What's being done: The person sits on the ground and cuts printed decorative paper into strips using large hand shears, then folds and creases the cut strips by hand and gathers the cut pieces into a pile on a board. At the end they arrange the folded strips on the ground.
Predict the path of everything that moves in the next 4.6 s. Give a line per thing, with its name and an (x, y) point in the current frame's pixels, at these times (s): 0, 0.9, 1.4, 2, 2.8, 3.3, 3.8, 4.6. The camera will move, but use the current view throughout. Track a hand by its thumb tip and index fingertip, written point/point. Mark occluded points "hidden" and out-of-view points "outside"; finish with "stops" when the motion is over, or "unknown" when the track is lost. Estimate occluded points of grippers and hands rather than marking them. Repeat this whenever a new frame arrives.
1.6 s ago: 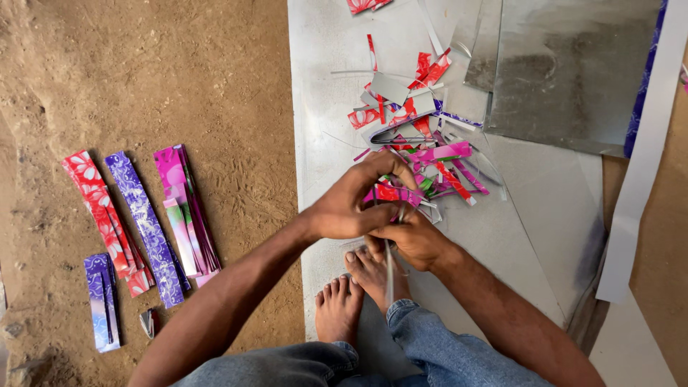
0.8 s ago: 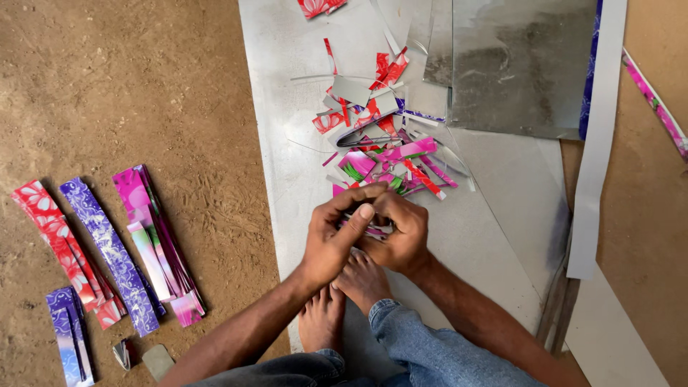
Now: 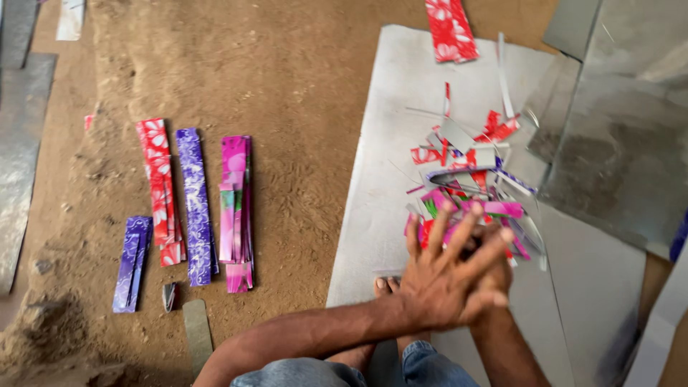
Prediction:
stack of pink floral paper strips: (237, 213) (237, 213) (237, 213) (237, 213) (258, 199) (250, 211) (297, 220) (381, 249)
pile of colourful paper offcuts: (469, 193) (475, 202) (475, 202) (475, 202) (475, 202) (498, 153) (500, 166) (500, 166)
left hand: (501, 300)/(501, 236) (424, 259)/(427, 253) (422, 270)/(417, 261) (357, 310)/(351, 307) (266, 202)/(240, 197) (262, 210)/(224, 202) (308, 222)/(306, 205) (395, 251)/(390, 240)
right hand: (500, 230)/(480, 233) (472, 289)/(505, 268) (479, 289)/(501, 267) (437, 282)/(438, 269) (421, 284)/(427, 261) (464, 200)/(463, 179) (396, 271)/(393, 248) (394, 306)/(396, 273)

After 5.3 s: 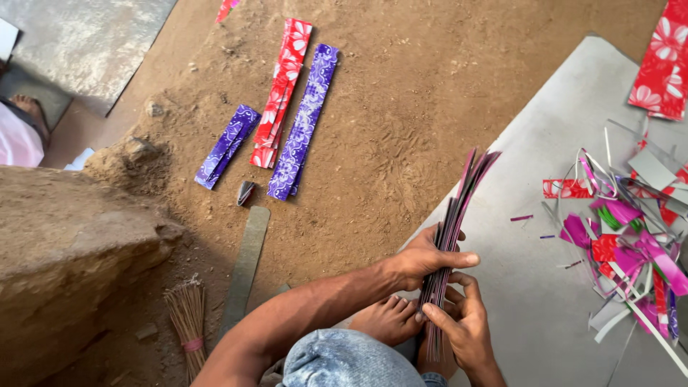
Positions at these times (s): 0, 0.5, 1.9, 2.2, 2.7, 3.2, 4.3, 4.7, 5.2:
stack of pink floral paper strips: (448, 247) (417, 210) (373, 184) (357, 198) (361, 203) (341, 184) (322, 197) (337, 210) (337, 210)
thin red and white paper strip: hidden hidden outside outside outside outside outside (613, 321) (536, 240)
left hand: (473, 257)/(464, 239) (433, 226)/(409, 197) (410, 311)/(417, 302) (399, 306)/(405, 298) (397, 308)/(402, 302) (402, 315)/(404, 310) (371, 302)/(365, 305) (385, 237)/(394, 205) (507, 232)/(505, 218)
right hand: (430, 305)/(443, 278) (485, 313)/(503, 291) outside outside outside outside (643, 373)/(642, 363) (575, 272)/(578, 251) (536, 254)/(538, 248)

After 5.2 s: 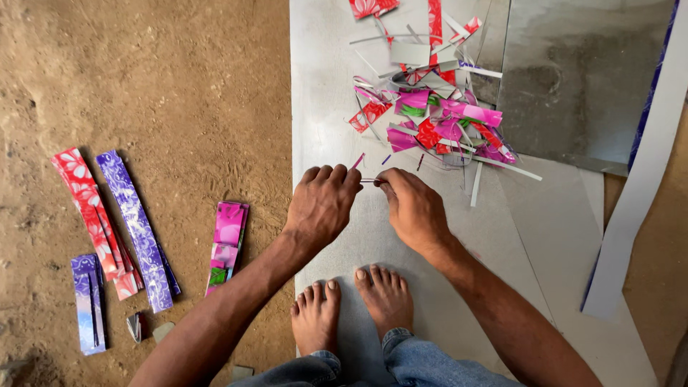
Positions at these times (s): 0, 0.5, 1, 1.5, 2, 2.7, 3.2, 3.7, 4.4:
thin red and white paper strip: (370, 181) (382, 212) (377, 216) (384, 219) (374, 246) (376, 228) (387, 233) (439, 161) (439, 161)
left hand: (353, 189)/(347, 178) (370, 208)/(376, 193) (369, 221)/(386, 209) (377, 234)/(389, 241) (358, 227)/(376, 250) (378, 253)/(373, 226) (375, 253)/(378, 249) (343, 230)/(329, 205) (251, 330)/(236, 322)
right hand: (386, 187)/(384, 181) (397, 190)/(398, 164) (389, 198)/(372, 183) (384, 213)/(378, 185) (377, 230)/(369, 227) (374, 239)/(372, 224) (371, 241)/(373, 238) (476, 144)/(493, 126) (398, 286)/(384, 273)

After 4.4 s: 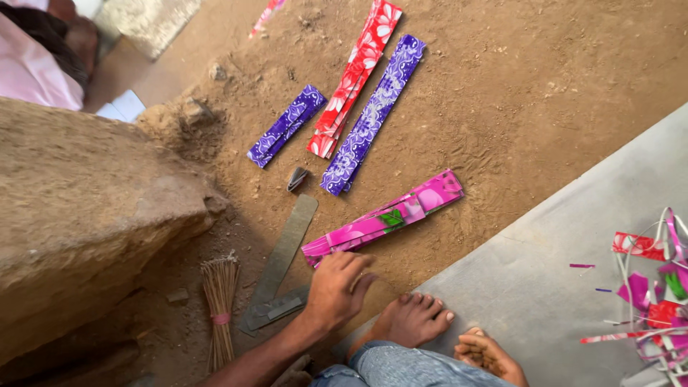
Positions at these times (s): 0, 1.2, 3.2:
left hand: (375, 278)/(372, 261) (387, 253)/(386, 225) (267, 265)/(260, 262)
right hand: (462, 354)/(459, 331) (456, 240)/(451, 233) unknown

